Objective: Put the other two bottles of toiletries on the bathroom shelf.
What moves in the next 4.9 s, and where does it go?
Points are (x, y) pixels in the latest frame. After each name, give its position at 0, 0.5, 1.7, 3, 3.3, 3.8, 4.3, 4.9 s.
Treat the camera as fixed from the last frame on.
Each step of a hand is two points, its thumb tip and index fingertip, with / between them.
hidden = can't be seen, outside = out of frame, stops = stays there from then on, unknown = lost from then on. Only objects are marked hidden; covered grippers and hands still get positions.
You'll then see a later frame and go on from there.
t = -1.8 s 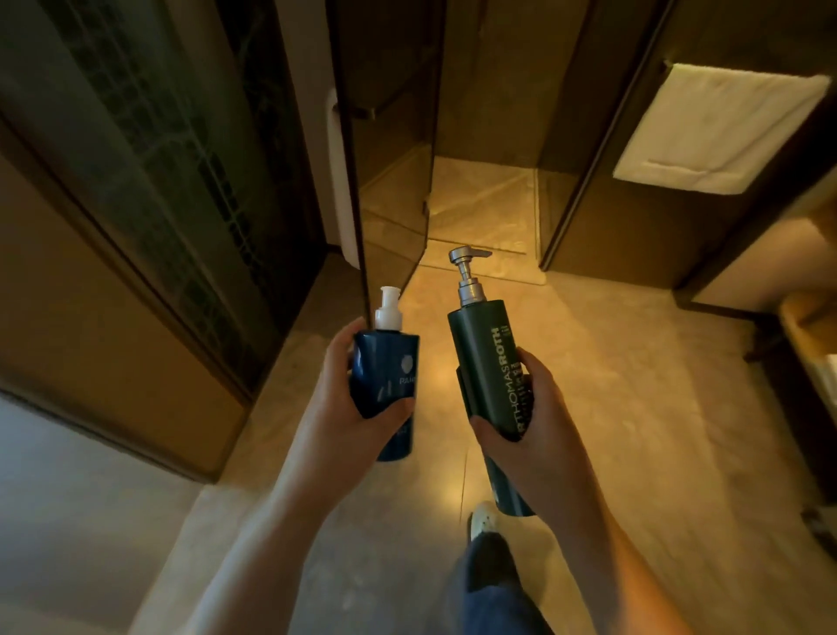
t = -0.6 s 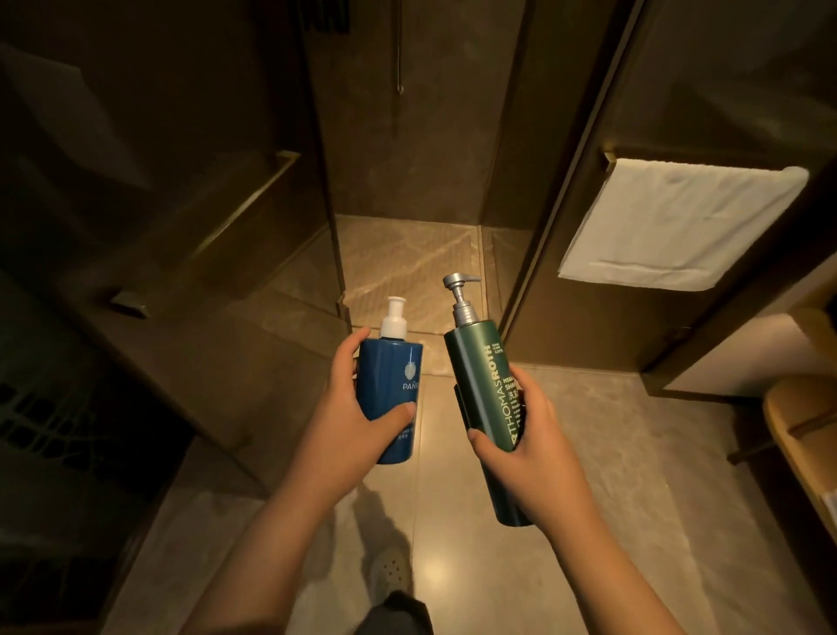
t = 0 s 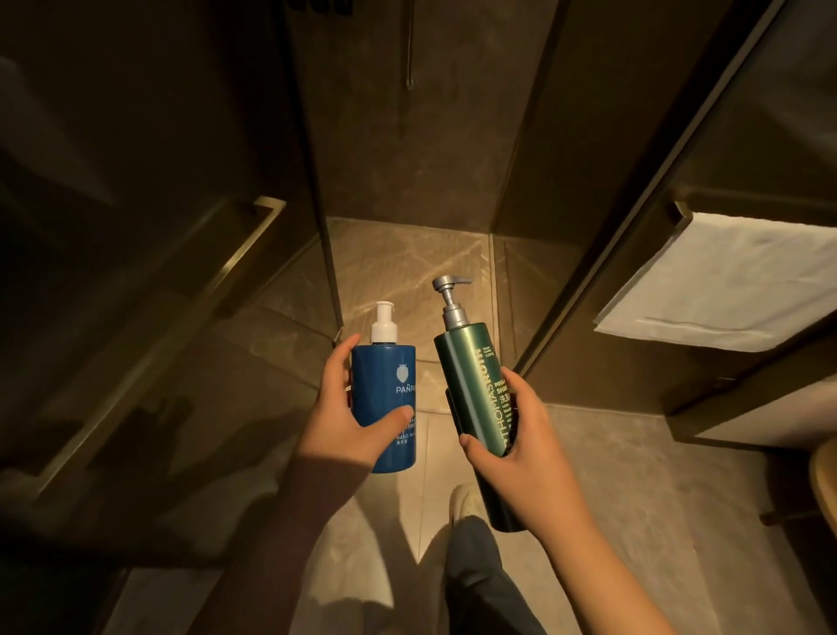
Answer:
blue bottle with white pump: (385, 398) (464, 216) (413, 74) (348, 21) (305, 5) outside outside outside
dark green shampoo pump bottle: (480, 412) (541, 194) (456, 42) outside outside outside outside outside
left hand: (407, 414)/(363, 336) (480, 226)/(443, 168) (424, 79)/(398, 45) (357, 27)/outside (314, 14)/outside outside outside outside
right hand: (455, 439)/(497, 360) (509, 245)/(535, 188) (444, 86)/(458, 55) (371, 38)/(359, 11) (327, 22)/outside outside outside outside

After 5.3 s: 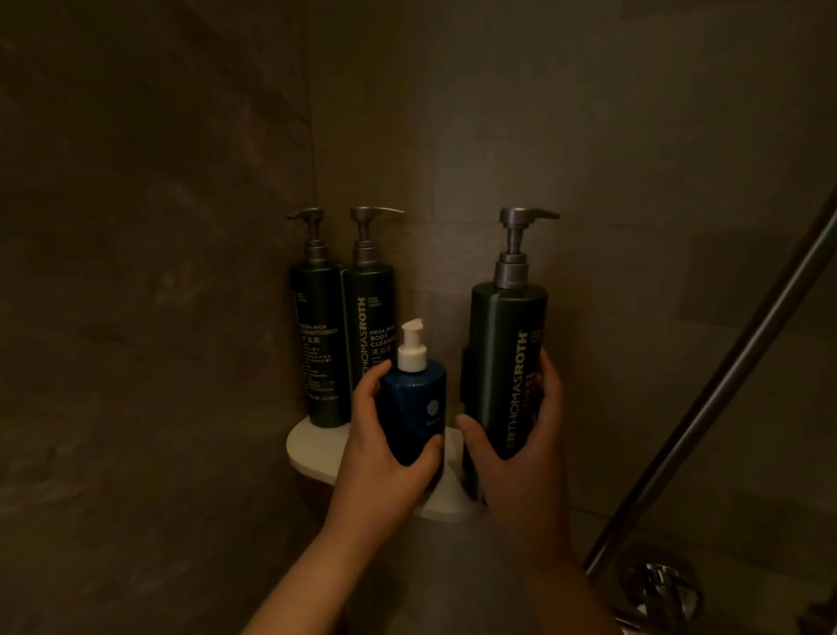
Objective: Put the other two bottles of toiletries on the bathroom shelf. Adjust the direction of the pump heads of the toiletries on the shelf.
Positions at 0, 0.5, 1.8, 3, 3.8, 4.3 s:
blue bottle with white pump: (413, 416) (408, 423) (426, 441) (469, 405) (460, 407) (460, 407)
dark green shampoo pump bottle: (504, 376) (499, 369) (408, 354) stops
left hand: (441, 439)/(393, 360) (439, 448)/(383, 367) (433, 470)/(383, 393) (470, 468)/(449, 393) (333, 385)/(294, 329) (340, 385)/(288, 333)
right hand: (457, 421)/(537, 348) (481, 466)/(540, 407) (455, 499)/(472, 435) (475, 451)/(498, 399) (324, 273)/(313, 220) (319, 221)/(297, 199)

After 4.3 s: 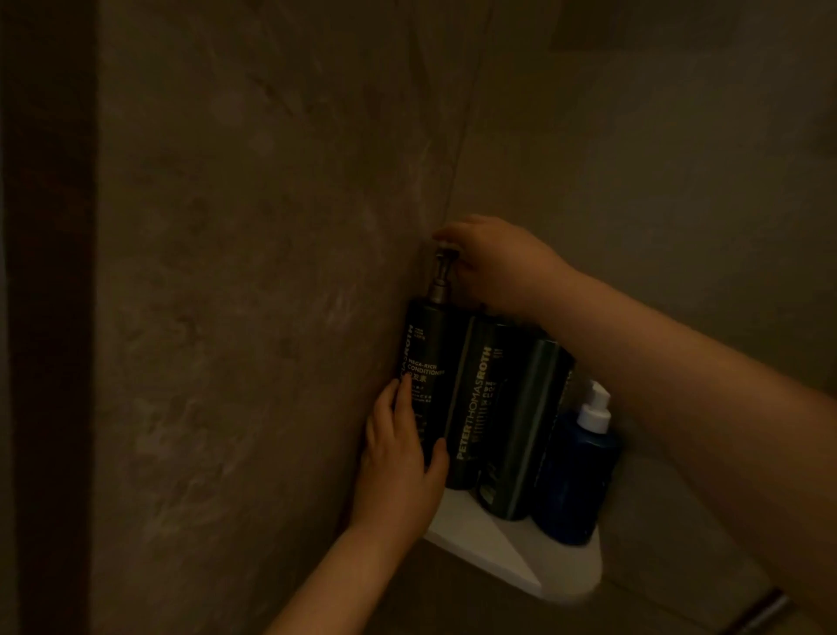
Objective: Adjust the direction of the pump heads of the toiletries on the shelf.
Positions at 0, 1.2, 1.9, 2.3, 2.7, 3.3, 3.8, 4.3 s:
left hand: (445, 429)/(403, 365) (440, 439)/(384, 372) (435, 438)/(389, 386) (438, 445)/(390, 383) (438, 444)/(390, 383) (438, 471)/(389, 395) (428, 478)/(398, 403) (431, 472)/(411, 398)
right hand: (460, 261)/(435, 234) (464, 266)/(428, 248) (452, 268)/(427, 243) (454, 270)/(425, 233) (456, 258)/(440, 246) (449, 257)/(442, 246) (443, 253)/(439, 248) (454, 256)/(444, 250)

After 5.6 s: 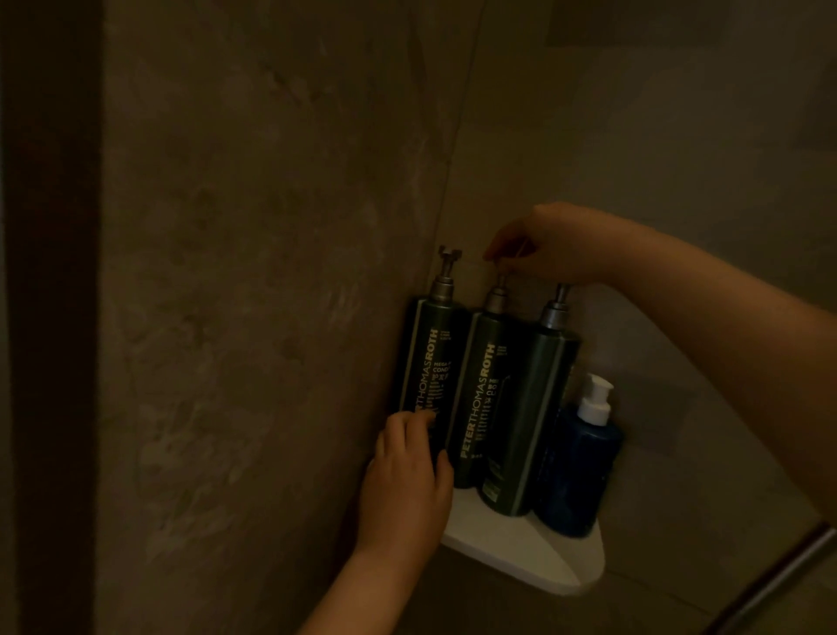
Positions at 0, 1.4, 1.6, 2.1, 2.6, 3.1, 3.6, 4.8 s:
dark green body cleanser pump bottle: (479, 386) (476, 406) (478, 408) (480, 409) (482, 408) (485, 408) (490, 401) (487, 385)
left hand: (445, 443)/(434, 403) (494, 467)/(441, 393) (494, 470)/(442, 395) (494, 476)/(439, 392) (492, 469)/(440, 394) (491, 485)/(437, 404) (484, 478)/(450, 409) (481, 451)/(456, 386)
right hand: (500, 264)/(484, 259) (498, 252)/(486, 250) (487, 251)/(499, 256) (527, 266)/(491, 250) (509, 271)/(488, 253) (510, 267)/(492, 254) (510, 267)/(498, 255) (511, 260)/(495, 251)

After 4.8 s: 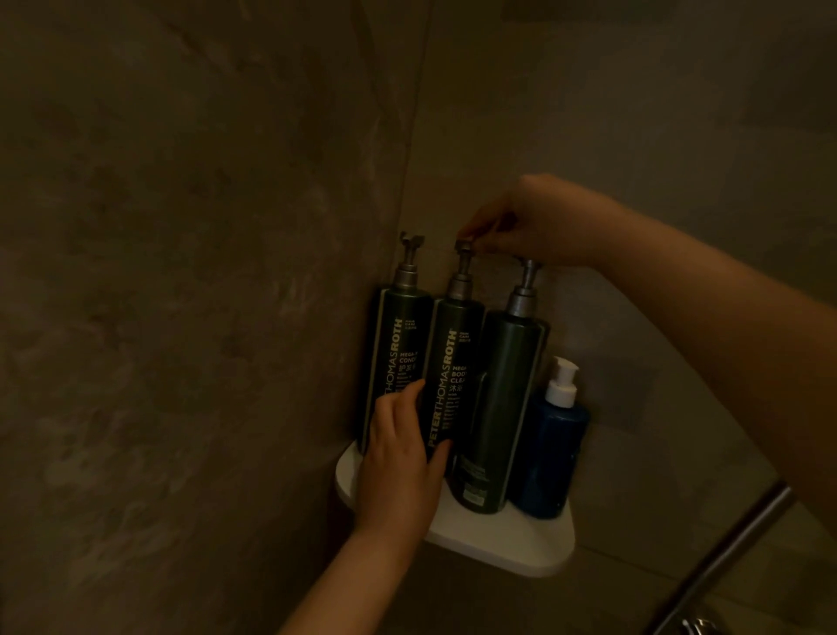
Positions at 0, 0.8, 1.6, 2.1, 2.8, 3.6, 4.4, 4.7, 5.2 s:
dark green shampoo pump bottle: (501, 399) (507, 399) (478, 399) (466, 401) (462, 398) (456, 400) (492, 408) (508, 409) (508, 395)
left hand: (450, 439)/(423, 375) (484, 459)/(467, 406) (498, 478)/(445, 388) (483, 473)/(431, 387) (477, 480)/(430, 399) (468, 477)/(420, 404) (507, 510)/(454, 420) (511, 500)/(464, 419) (506, 465)/(462, 394)
right hand: (473, 244)/(456, 235) (543, 273)/(505, 257) (498, 258)/(479, 250) (485, 248)/(468, 245) (461, 245)/(489, 248) (494, 254)/(461, 237) (526, 262)/(496, 249) (544, 265)/(516, 250) (542, 265)/(520, 247)

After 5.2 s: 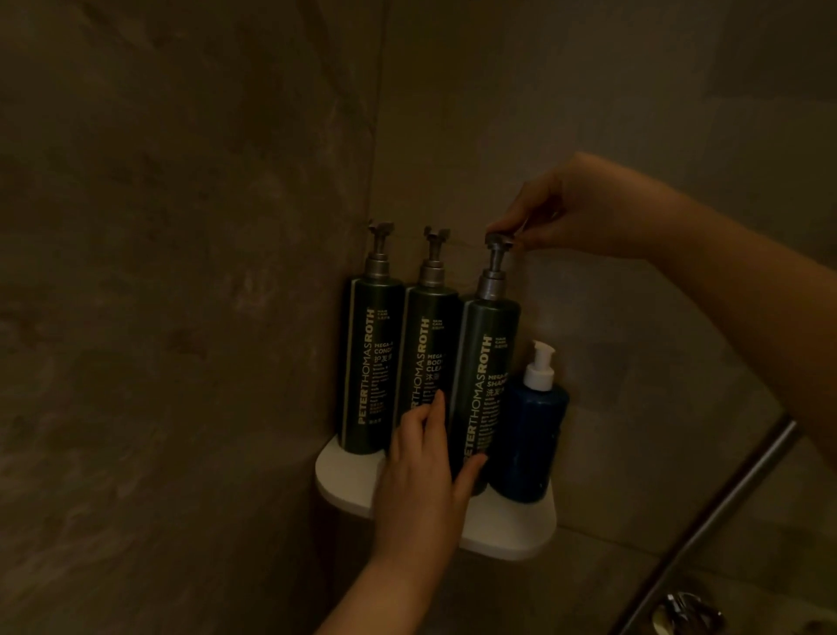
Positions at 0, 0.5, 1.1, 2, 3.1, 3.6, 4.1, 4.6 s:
blue bottle with white pump: (531, 433) (531, 433) (531, 433) (545, 450) (532, 451) (531, 452) (529, 456) (537, 444)
left hand: (486, 452)/(439, 382) (485, 445)/(452, 395) (490, 465)/(466, 415) (548, 503)/(512, 424) (558, 503)/(504, 409) (558, 499)/(494, 415) (543, 518)/(501, 432) (530, 505)/(519, 427)
right hand: (512, 247)/(488, 230) (509, 248)/(491, 234) (552, 306)/(523, 292) (560, 362)/(544, 350) (564, 374)/(530, 357) (548, 376)/(530, 356) (547, 459)/(553, 406) (544, 451)/(565, 400)

